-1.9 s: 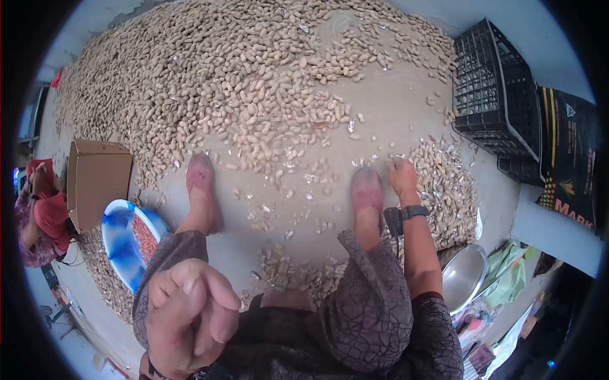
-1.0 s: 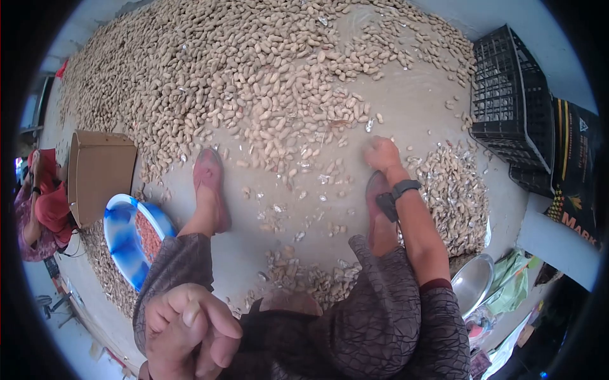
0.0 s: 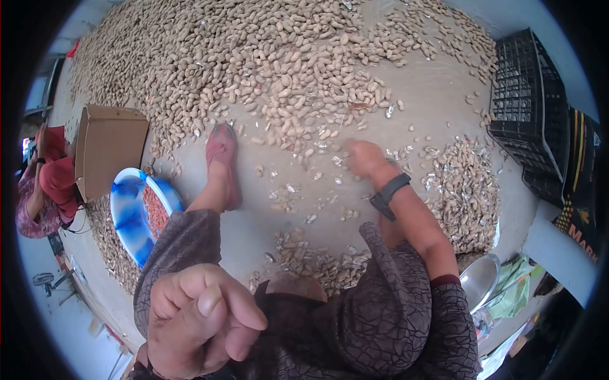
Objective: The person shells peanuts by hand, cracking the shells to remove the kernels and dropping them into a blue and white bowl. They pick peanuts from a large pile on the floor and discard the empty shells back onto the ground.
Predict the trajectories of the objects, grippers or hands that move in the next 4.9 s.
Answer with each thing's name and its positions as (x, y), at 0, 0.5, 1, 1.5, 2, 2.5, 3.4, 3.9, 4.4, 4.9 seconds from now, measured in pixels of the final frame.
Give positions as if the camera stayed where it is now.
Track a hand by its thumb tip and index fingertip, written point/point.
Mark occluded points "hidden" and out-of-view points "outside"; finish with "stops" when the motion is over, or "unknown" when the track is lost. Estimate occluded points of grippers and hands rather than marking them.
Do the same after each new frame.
handful of unshelled peanuts: hidden (371, 159) (371, 120) (379, 148) (426, 199) outside outside outside outside outside
peanut pod: hidden hidden hidden hidden (387, 166) (80, 300) (162, 325) (202, 357) (302, 363) outside
left hand: (212, 298)/(244, 318) (216, 307)/(244, 322) (199, 298)/(231, 316) (186, 299)/(224, 324) (168, 306)/(240, 323) (67, 269)/(99, 269) (119, 269)/(163, 296) (155, 345)/(231, 369) (263, 379)/(340, 337) outside/(340, 365)
right hand: (348, 160)/(351, 151) (368, 147)/(364, 154) (362, 121)/(368, 122) (370, 136)/(369, 138) (416, 158)/(408, 164) unknown

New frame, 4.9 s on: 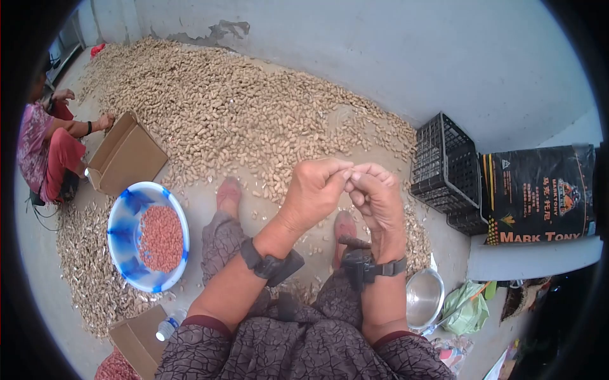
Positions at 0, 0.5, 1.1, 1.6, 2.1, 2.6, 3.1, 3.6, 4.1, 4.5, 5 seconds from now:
handful of unshelled peanuts: (365, 199) (363, 199) (360, 199) hidden hidden hidden hidden hidden hidden hidden (353, 194)
left hand: (345, 170)/(351, 166) (345, 178)/(349, 174) (340, 169)/(349, 172) (343, 167)/(350, 166) (355, 174)/(354, 181) (340, 164)/(347, 172) (346, 170)/(352, 172) (351, 176)/(355, 174) (343, 180)/(351, 178) (335, 175)/(341, 172) (332, 167)/(337, 161)
right hand: (357, 173)/(352, 174) (354, 178)/(351, 178) (353, 173)/(352, 178) (353, 170)/(352, 175) (362, 169)/(357, 176) (353, 172)/(348, 174) (361, 167)/(355, 175) (360, 168)/(355, 179) (355, 169)/(349, 181) (346, 173)/(341, 180) (350, 166)/(345, 169)

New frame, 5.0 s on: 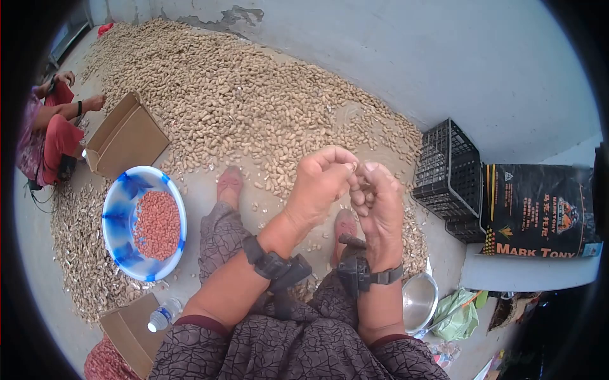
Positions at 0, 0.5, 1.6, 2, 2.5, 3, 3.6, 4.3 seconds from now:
peanut pod: (358, 169) (366, 178) (361, 182) (363, 180) hidden hidden hidden hidden
left hand: (348, 167)/(354, 161) (363, 181)/(364, 171) (356, 185)/(361, 185) (337, 168)/(344, 169) (358, 184)/(361, 180) (360, 181)/(361, 179) (351, 180)/(361, 172) (354, 186)/(358, 185)
right hand: (366, 167)/(362, 170) (374, 176)/(371, 176) (368, 184)/(365, 186) (377, 178)/(372, 183) (372, 170)/(364, 175) (382, 168)/(371, 175) (370, 180)/(363, 179) (366, 186)/(360, 185)

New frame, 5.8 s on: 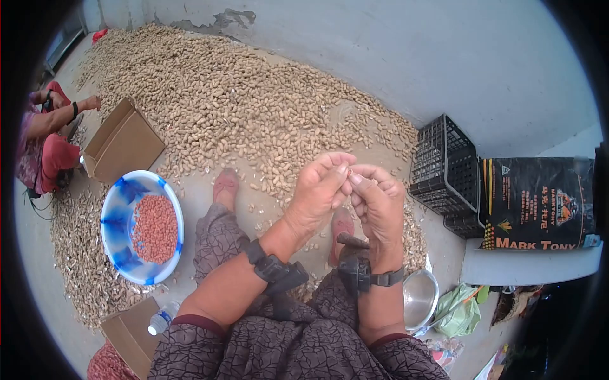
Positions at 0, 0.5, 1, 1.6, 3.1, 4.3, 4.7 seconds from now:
left hand: (343, 165)/(353, 159) (343, 166)/(354, 178) (345, 174)/(355, 177) (347, 171)/(357, 178) (332, 155)/(343, 166) (344, 171)/(349, 169) (342, 180)/(344, 180)

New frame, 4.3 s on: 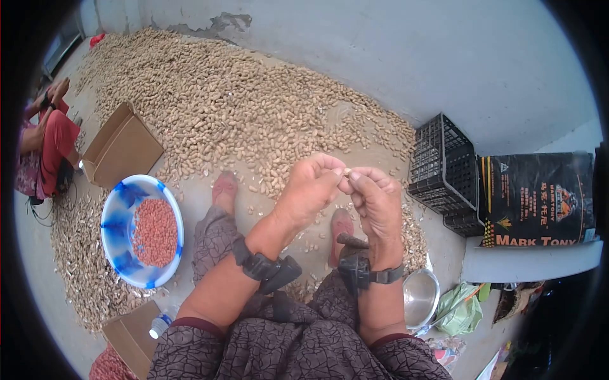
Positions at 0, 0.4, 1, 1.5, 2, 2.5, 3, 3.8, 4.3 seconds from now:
left hand: (340, 171)/(345, 169) (339, 181)/(341, 180) (342, 189)/(342, 186) (345, 181)/(342, 180) (341, 174)/(340, 185) (339, 171)/(335, 186) (338, 164)/(343, 180) (345, 176)/(349, 176) (341, 175)/(342, 171)
right hand: (354, 175)/(348, 174) (355, 179)/(349, 178) (357, 182)/(353, 182) (359, 181)/(356, 179) (360, 179)/(358, 179) (353, 176)/(352, 180) (355, 175)/(353, 179) (365, 168)/(358, 173) (354, 177)/(350, 179)

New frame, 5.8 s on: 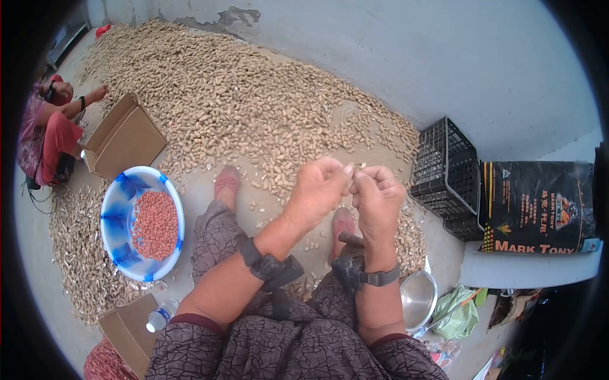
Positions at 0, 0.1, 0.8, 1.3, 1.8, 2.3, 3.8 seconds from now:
left hand: (349, 166)/(351, 175) (349, 167)/(350, 175) (340, 176)/(348, 179) (355, 179)/(359, 184) (350, 190)/(354, 189) (354, 197)/(355, 189) (356, 182)/(365, 173)
right hand: (358, 173)/(356, 175) (358, 174)/(355, 175) (358, 179)/(355, 175) (368, 162)/(346, 176) (370, 161)/(343, 178) (374, 161)/(350, 179) (359, 173)/(349, 164)

